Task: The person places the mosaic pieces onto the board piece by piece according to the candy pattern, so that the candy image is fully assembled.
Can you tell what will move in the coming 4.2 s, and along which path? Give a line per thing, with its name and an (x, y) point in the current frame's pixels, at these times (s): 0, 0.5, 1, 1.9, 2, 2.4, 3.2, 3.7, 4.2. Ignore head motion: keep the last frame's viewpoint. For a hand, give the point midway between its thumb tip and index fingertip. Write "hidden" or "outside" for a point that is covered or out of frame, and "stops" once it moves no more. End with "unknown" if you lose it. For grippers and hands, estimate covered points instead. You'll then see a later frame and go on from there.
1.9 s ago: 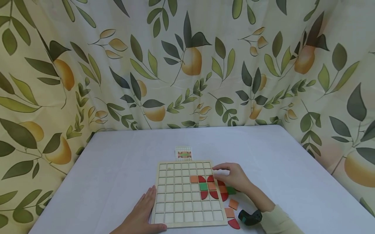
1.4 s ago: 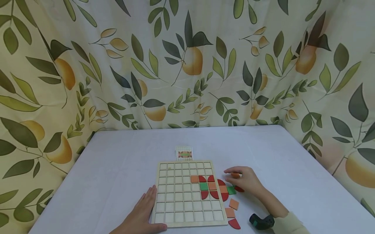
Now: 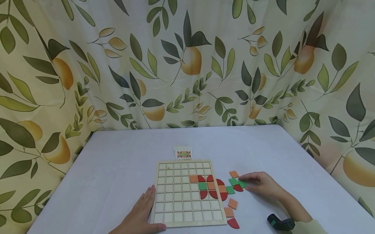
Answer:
green square tile: (243, 184) (242, 184) (243, 183) (230, 183) (228, 182) (221, 181) (211, 182) (204, 182) (200, 182)
right hand: (247, 182) (247, 183) (248, 181) (235, 181) (233, 181) (227, 180) (216, 181) (209, 181) (205, 181)

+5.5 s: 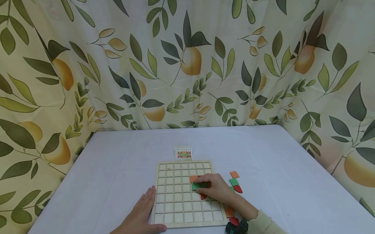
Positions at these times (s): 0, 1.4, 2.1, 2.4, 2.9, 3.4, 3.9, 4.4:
right hand: (201, 186) (200, 186) (200, 186) (199, 186) (201, 182) (213, 183) (221, 184) (225, 185)

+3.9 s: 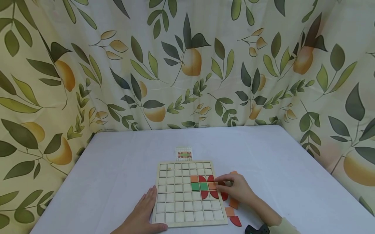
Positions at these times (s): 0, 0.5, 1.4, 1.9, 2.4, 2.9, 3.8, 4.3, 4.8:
orange square tile: (234, 203) (234, 203) (234, 203) (234, 203) (233, 203) (233, 201) (234, 201) (229, 199) (220, 197)
right hand: (221, 183) (225, 184) (235, 188) (237, 197) (238, 201) (238, 200) (239, 200) (234, 199) (226, 195)

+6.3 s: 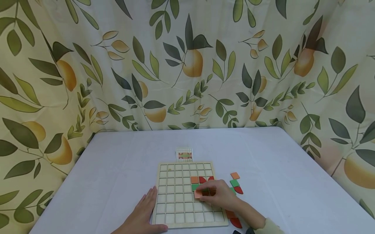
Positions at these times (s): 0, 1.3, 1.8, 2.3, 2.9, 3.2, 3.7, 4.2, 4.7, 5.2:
right hand: (204, 194) (203, 195) (203, 195) (203, 195) (214, 183) (222, 178) (232, 174) (238, 171) stops

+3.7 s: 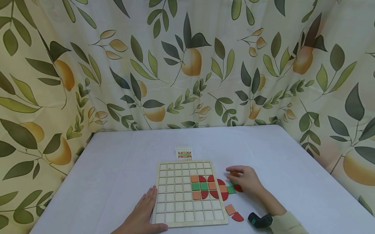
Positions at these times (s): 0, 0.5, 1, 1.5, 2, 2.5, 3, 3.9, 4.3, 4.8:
orange square tile: (235, 174) (235, 174) (233, 172) (233, 171) (234, 171) (227, 170) (215, 169) (194, 172) (189, 175) (187, 177)
right hand: (232, 172) (237, 170) (237, 170) (237, 169) (240, 170) (233, 169) (220, 168) (200, 171) (195, 174) (193, 177)

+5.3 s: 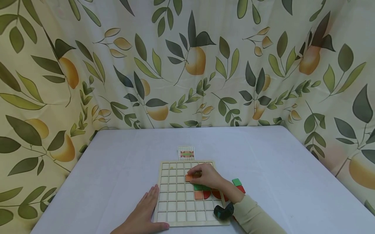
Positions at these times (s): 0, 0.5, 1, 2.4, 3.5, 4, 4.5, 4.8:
right hand: (195, 178) (195, 178) (195, 179) (235, 178) (238, 179) (240, 178) (244, 178) (244, 179)

